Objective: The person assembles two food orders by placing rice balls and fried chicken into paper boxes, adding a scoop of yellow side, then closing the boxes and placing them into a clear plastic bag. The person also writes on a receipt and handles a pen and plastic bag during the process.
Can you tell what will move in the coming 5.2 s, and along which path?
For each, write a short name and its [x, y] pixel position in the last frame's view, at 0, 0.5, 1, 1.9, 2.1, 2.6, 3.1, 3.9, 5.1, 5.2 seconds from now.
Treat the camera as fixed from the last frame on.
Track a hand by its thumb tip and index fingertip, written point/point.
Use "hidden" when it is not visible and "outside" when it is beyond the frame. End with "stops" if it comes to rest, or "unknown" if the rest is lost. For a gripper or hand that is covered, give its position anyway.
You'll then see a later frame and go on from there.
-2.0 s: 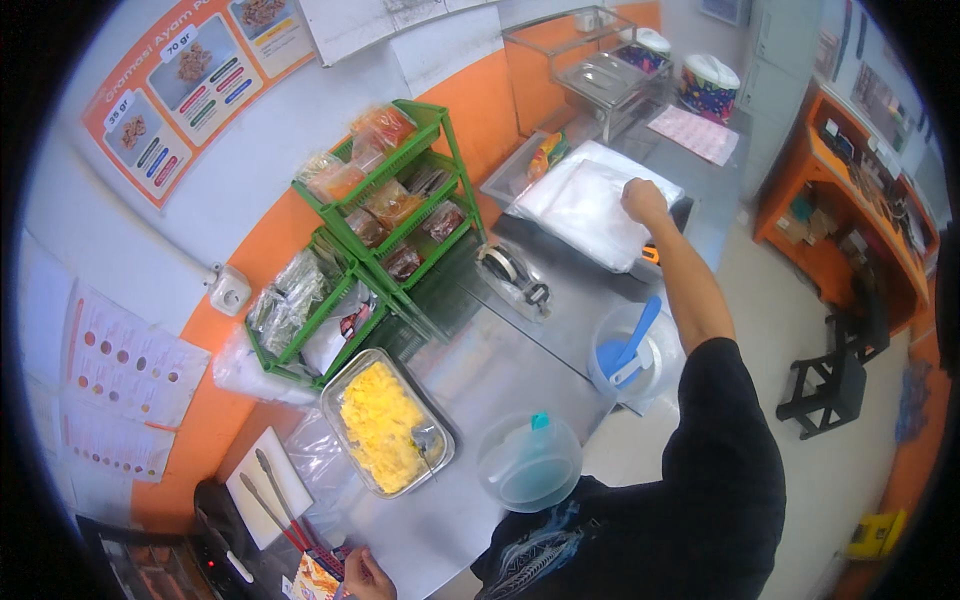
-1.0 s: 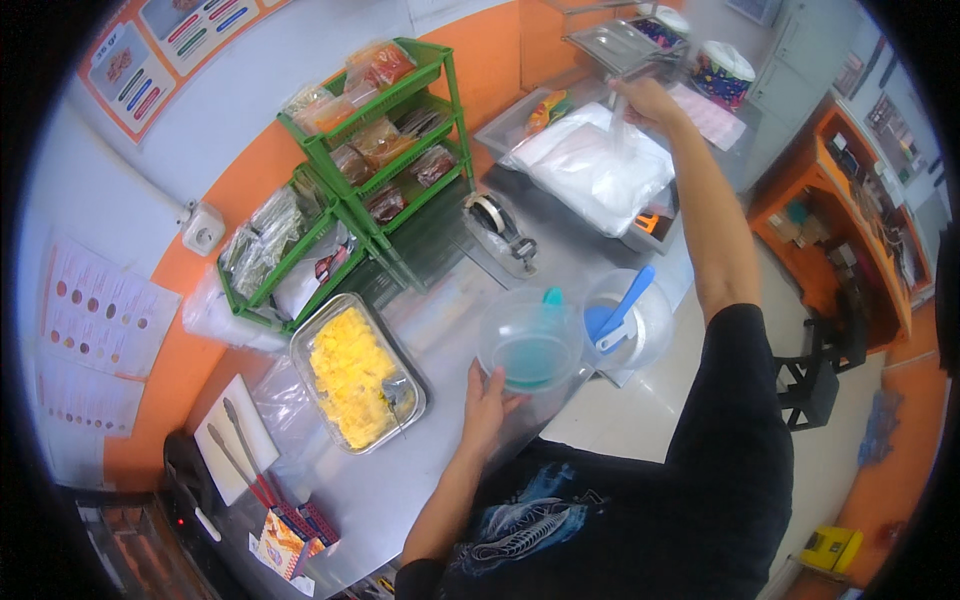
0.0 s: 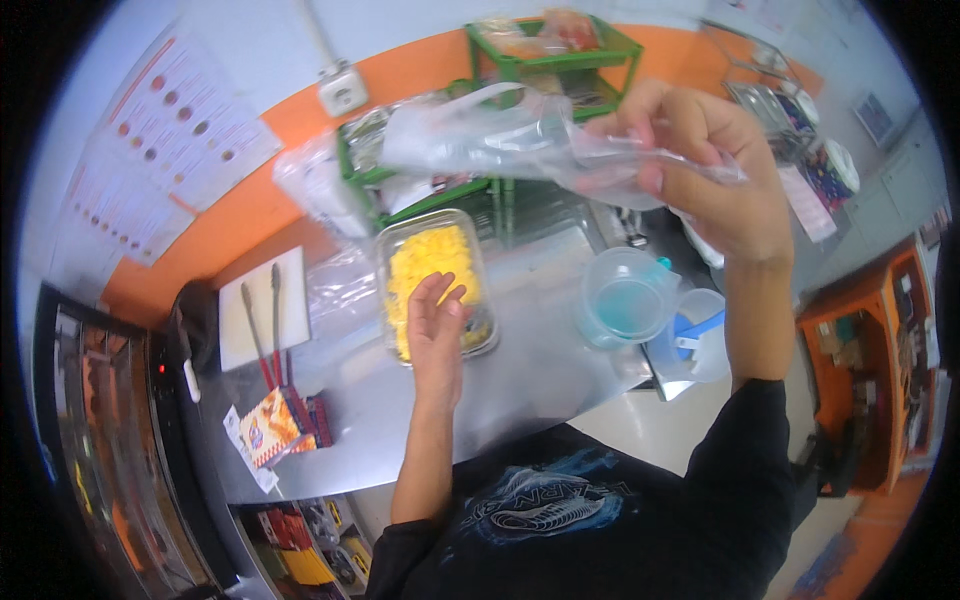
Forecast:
clear plastic carrier bag: [525, 142] [374, 385] [391, 426] [355, 460] [369, 463] [375, 472] [374, 448] [367, 467] [387, 453] [374, 458]
printed paper chicken box: [271, 426] [271, 426] [271, 426] [271, 426] [271, 426] [271, 426] [271, 426] [280, 419] [391, 444] [391, 447]
left hand: [454, 302]/[434, 274] [363, 430]/[375, 414] [387, 468]/[392, 462] [339, 469]/[325, 463] [345, 472]/[345, 464] [337, 472]/[327, 462] [359, 484]/[349, 472] [363, 494]/[343, 464] [361, 491]/[338, 453] [346, 489]/[322, 458]
right hand: [644, 178]/[708, 171] [391, 472]/[385, 467] [388, 483]/[392, 470] [371, 465]/[362, 450] [395, 434]/[385, 426] [422, 459]/[395, 435] [408, 440]/[379, 383] [290, 454]/[240, 415] [405, 472]/[348, 453] [409, 474]/[353, 446]

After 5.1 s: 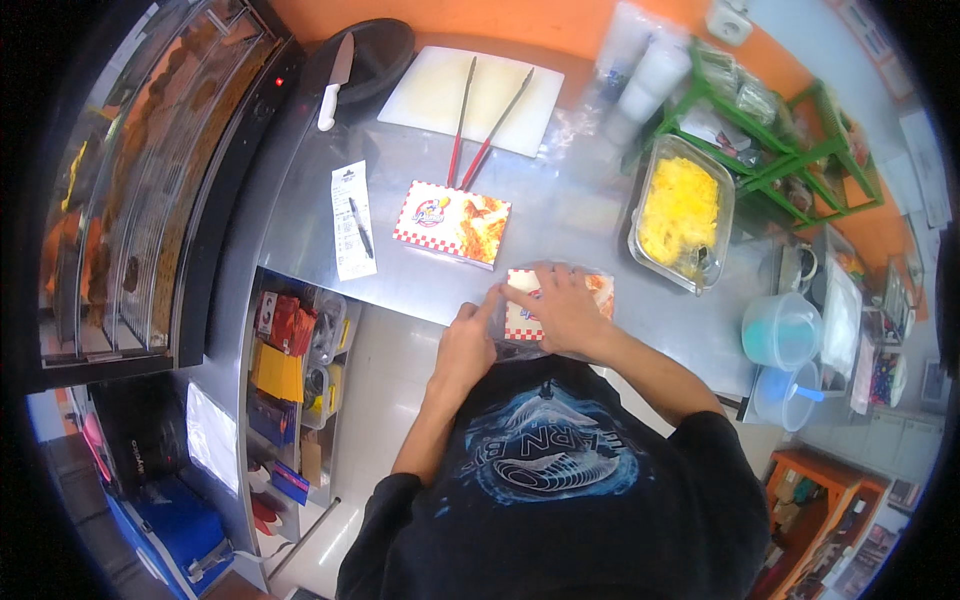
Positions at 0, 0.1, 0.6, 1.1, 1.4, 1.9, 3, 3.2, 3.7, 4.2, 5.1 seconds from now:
clear plastic carrier bag: [552, 312] [551, 312] [567, 294] [580, 298] [564, 291] [538, 295] [549, 291] [559, 296] [555, 290] stops
printed paper chicken box: [558, 306] [555, 309] [564, 286] [564, 286] [564, 286] [564, 286] [564, 286] hidden hidden hidden hidden
printed paper chicken box: [451, 223] [451, 223] [451, 223] [451, 223] [451, 223] [428, 238] [538, 292] [555, 300] [560, 285] [567, 277] [583, 277]
left hand: [483, 334]/[491, 281] [480, 325]/[483, 277] [483, 295]/[487, 296] [504, 281]/[515, 257] [497, 287]/[498, 255] [549, 346]/[541, 268] [477, 313]/[484, 238] [489, 314]/[515, 245] [478, 319]/[500, 249] [463, 314]/[488, 253] [500, 289]/[482, 228]
right hand: [545, 341]/[505, 287] [549, 345]/[516, 283] [606, 343]/[587, 283] [539, 329]/[514, 283] [623, 318]/[612, 271] [458, 245]/[424, 173] [561, 333]/[529, 275] [563, 338]/[517, 285] [526, 334]/[495, 321] [507, 326]/[497, 316] [692, 204]/[695, 199]

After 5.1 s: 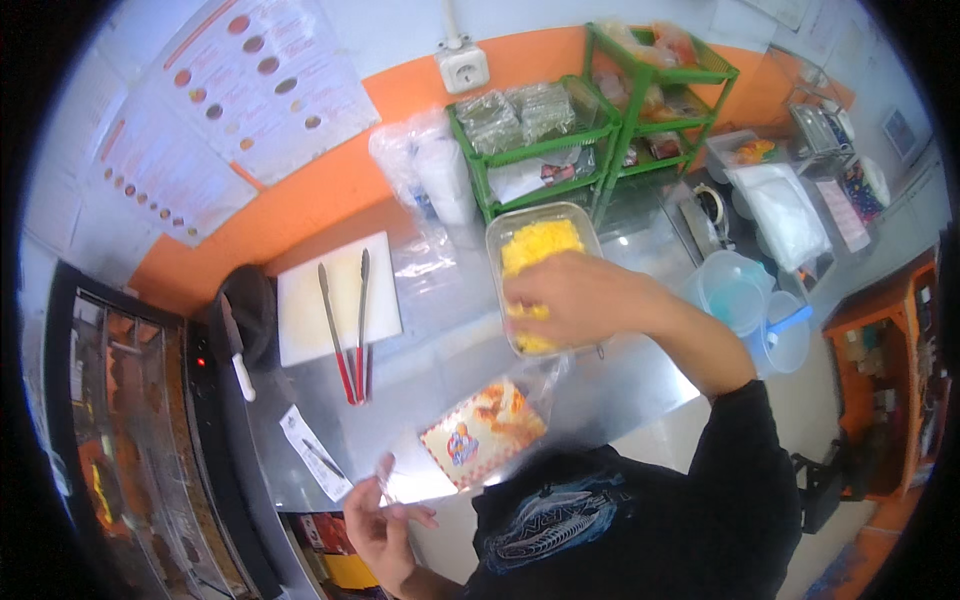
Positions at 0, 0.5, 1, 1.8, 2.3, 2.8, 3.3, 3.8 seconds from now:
clear plastic carrier bag: [480, 432] [459, 454] [470, 443] [470, 443] [470, 443] [470, 443] [470, 443] [475, 426]
thin clear plastic glove: hidden [497, 194] [545, 325] [465, 406] [468, 394] [501, 441] [516, 473] hidden
thin clear plastic glove: hidden hidden hidden [541, 180] [593, 187] [526, 409] [514, 457] hidden
left hand: [400, 506]/[363, 474] [365, 502]/[336, 497] [538, 355]/[522, 312] [464, 425]/[455, 405] [456, 409]/[447, 381] [506, 441]/[501, 404] [500, 480]/[477, 449] [431, 489]/[420, 473]
right hand: [521, 319]/[530, 301] [490, 183]/[498, 183] [578, 331]/[567, 324] [543, 175]/[547, 166] [599, 187]/[608, 187] [528, 409]/[522, 368] [508, 438]/[482, 423] [475, 469]/[465, 468]

